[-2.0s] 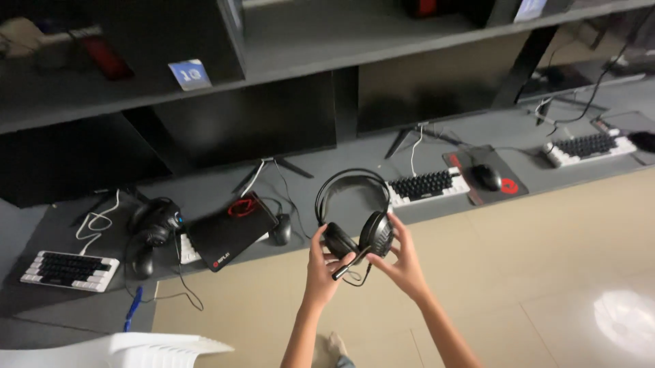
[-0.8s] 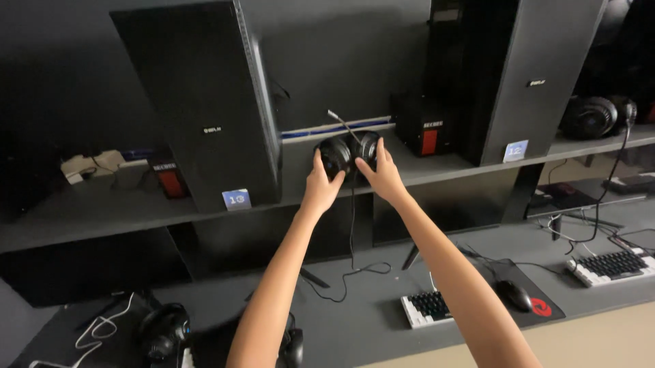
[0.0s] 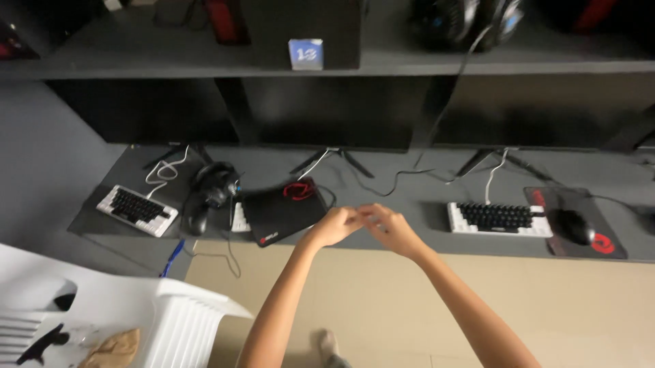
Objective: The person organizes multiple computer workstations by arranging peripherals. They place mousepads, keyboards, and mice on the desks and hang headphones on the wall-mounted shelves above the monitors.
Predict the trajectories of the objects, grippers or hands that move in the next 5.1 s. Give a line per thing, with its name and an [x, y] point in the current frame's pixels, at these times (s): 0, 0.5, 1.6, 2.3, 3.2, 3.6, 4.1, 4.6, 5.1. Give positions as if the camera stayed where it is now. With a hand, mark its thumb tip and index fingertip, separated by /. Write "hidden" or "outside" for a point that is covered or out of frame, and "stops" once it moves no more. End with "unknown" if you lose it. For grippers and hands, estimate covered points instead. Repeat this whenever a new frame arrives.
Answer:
black mousepad with red logo: [287, 212] [323, 238] [376, 238] [379, 244] [376, 221] [381, 213] [380, 208] [380, 211] [395, 201]
left hand: [363, 222]/[361, 220] [313, 269]/[303, 263] [346, 235]/[340, 231] [356, 265]/[350, 251] [353, 276]/[352, 272] [368, 278]/[368, 270] [366, 277]/[365, 277] [368, 280]/[368, 280] [346, 265]/[345, 264]
right hand: [369, 222]/[362, 209] [368, 249]/[367, 242] [423, 270]/[417, 273] [396, 291]/[391, 291] [414, 275]/[416, 273] [417, 271]/[422, 268] [395, 278]/[396, 271] [393, 280]/[394, 278] [377, 263]/[377, 262]

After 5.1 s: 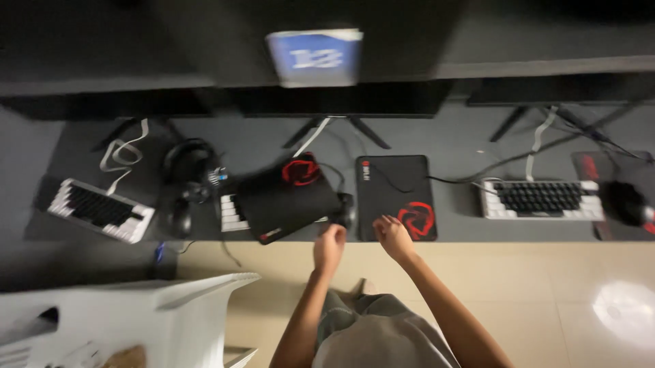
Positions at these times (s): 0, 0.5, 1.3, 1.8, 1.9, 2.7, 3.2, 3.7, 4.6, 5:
black mousepad with red logo: [287, 198] [314, 208] [295, 203] [297, 207] [295, 207] [275, 210] [313, 211] [316, 204] [165, 225] [165, 225]
black wired mouse: [345, 210] [360, 210] [379, 211] [391, 207] [401, 206] [421, 206] [459, 223] stops
black and white keyboard: [234, 213] [234, 213] [234, 213] [234, 213] [234, 213] [234, 213] [234, 213] [234, 213] [234, 213] [343, 242]
left hand: [344, 232]/[343, 231] [299, 236]/[290, 232] [266, 230]/[253, 217] [326, 229]/[322, 214] [336, 232]/[336, 218] [347, 234]/[347, 224] [288, 237]/[262, 231] [281, 231]/[278, 230] [220, 260]/[224, 261] [324, 250]/[320, 240]
right hand: [378, 228]/[377, 226] [362, 210]/[368, 193] [373, 220]/[377, 201] [386, 220]/[404, 196] [393, 218]/[414, 195] [398, 216]/[416, 195] [350, 230]/[355, 217] [347, 224]/[344, 223] [299, 232]/[295, 227] [393, 236]/[403, 224]

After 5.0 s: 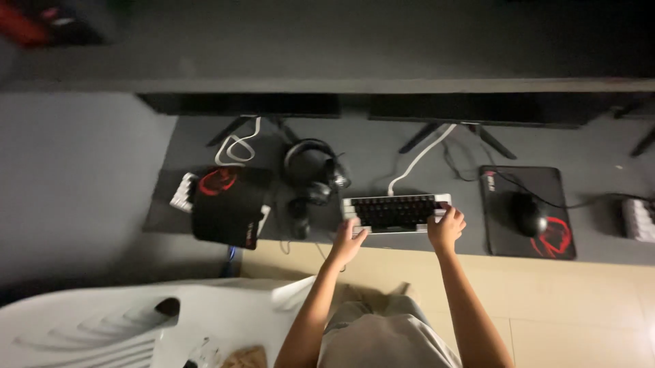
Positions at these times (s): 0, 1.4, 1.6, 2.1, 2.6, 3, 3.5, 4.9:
black headset with microphone: [315, 171] [315, 171] [315, 171] [315, 171] [315, 171] [270, 162] [259, 163] [169, 145]
black and white keyboard: [397, 214] [414, 203] [417, 202] [416, 200] [393, 193] stops
left hand: [365, 231]/[359, 222] [368, 210]/[354, 207] [369, 208]/[352, 204] [370, 208]/[351, 203] [338, 215]/[333, 207] [289, 194]/[264, 181] [288, 187]/[256, 175] [228, 212]/[88, 138]
right hand: [432, 217]/[443, 205] [447, 211]/[453, 202] [447, 212]/[452, 203] [447, 210]/[448, 203] [399, 217]/[406, 194] [306, 192]/[305, 164] [288, 179]/[288, 178] [246, 215]/[284, 122]

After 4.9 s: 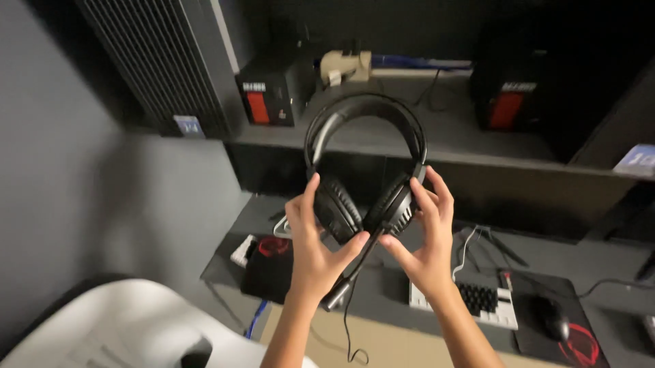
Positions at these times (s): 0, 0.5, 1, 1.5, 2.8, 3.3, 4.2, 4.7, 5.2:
black headset with microphone: [365, 179] [378, 96] [372, 87] [393, 137] stops
black mousepad with red logo: [268, 268] [268, 268] [268, 268] [268, 268] [277, 293] outside [404, 323] [382, 317] [359, 291]
black wired mouse: [337, 294] [337, 294] [337, 294] [337, 294] [337, 294] [337, 294] [344, 297] [334, 291] [353, 283]
left hand: [363, 236]/[312, 179] [374, 111]/[330, 79] [364, 108]/[327, 81] [306, 221]/[305, 214] [266, 295]/[269, 294] [333, 357]/[330, 352] [366, 303]/[350, 283] [347, 302]/[332, 281] [363, 296]/[348, 272]
right hand: [376, 237]/[414, 181] [385, 122]/[421, 68] [383, 103]/[415, 63] [340, 268]/[331, 257] [330, 328]/[322, 319] outside/[357, 360] [434, 323]/[436, 317] [409, 342]/[411, 321] [379, 311]/[376, 292]

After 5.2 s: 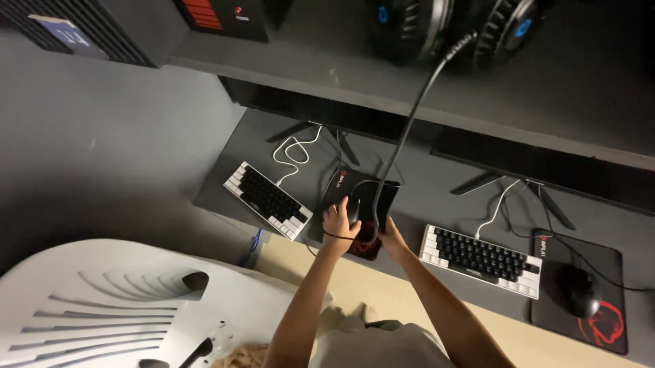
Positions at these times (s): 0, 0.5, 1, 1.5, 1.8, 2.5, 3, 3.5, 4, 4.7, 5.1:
black wired mouse: [350, 211] [340, 216] [347, 226] stops
left hand: [359, 223]/[345, 197] [356, 232]/[345, 205] [340, 248]/[340, 235] [335, 246]/[335, 244] [333, 245]/[333, 245] [332, 244]/[333, 245] [331, 241]/[331, 242] [329, 245]/[329, 243] [325, 246]/[325, 246] [281, 230]/[274, 230] [276, 229]/[270, 224]
right hand: [375, 231]/[375, 213] [370, 248]/[381, 227] [373, 253]/[386, 228] [373, 253]/[379, 233] [372, 254]/[377, 238] [358, 256]/[361, 254] [361, 253]/[362, 251] [358, 256]/[362, 252] [357, 258]/[361, 255] [301, 225]/[306, 207] [292, 238]/[305, 204]

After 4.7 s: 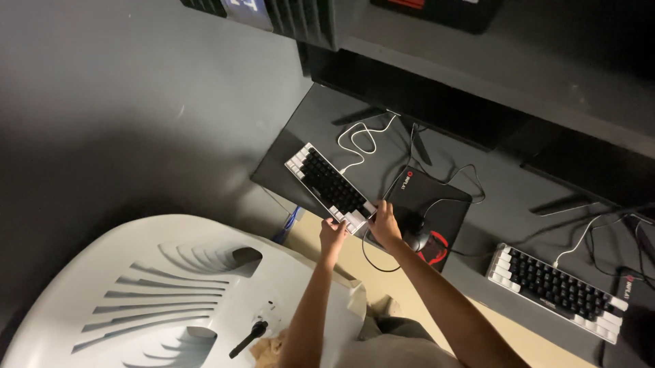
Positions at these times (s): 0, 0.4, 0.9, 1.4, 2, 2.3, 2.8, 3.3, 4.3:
black and white keyboard: [331, 188] [332, 186] [331, 186] [328, 185] [336, 174] [340, 175] [338, 176] [337, 175] [345, 181]
left hand: [344, 220]/[334, 217] [340, 219]/[332, 212] [337, 215]/[329, 209] [338, 215]/[330, 210] [353, 202]/[346, 197] [363, 214]/[362, 209] [374, 229]/[371, 224] [376, 233]/[370, 223] [370, 216]/[371, 214]
right hand: [368, 219]/[377, 202] [358, 232]/[378, 199] [419, 206]/[422, 197] [347, 234]/[352, 188] [368, 214]/[379, 167] [370, 215]/[383, 170] [369, 217]/[382, 173] [368, 213]/[377, 170] [385, 228]/[393, 207]

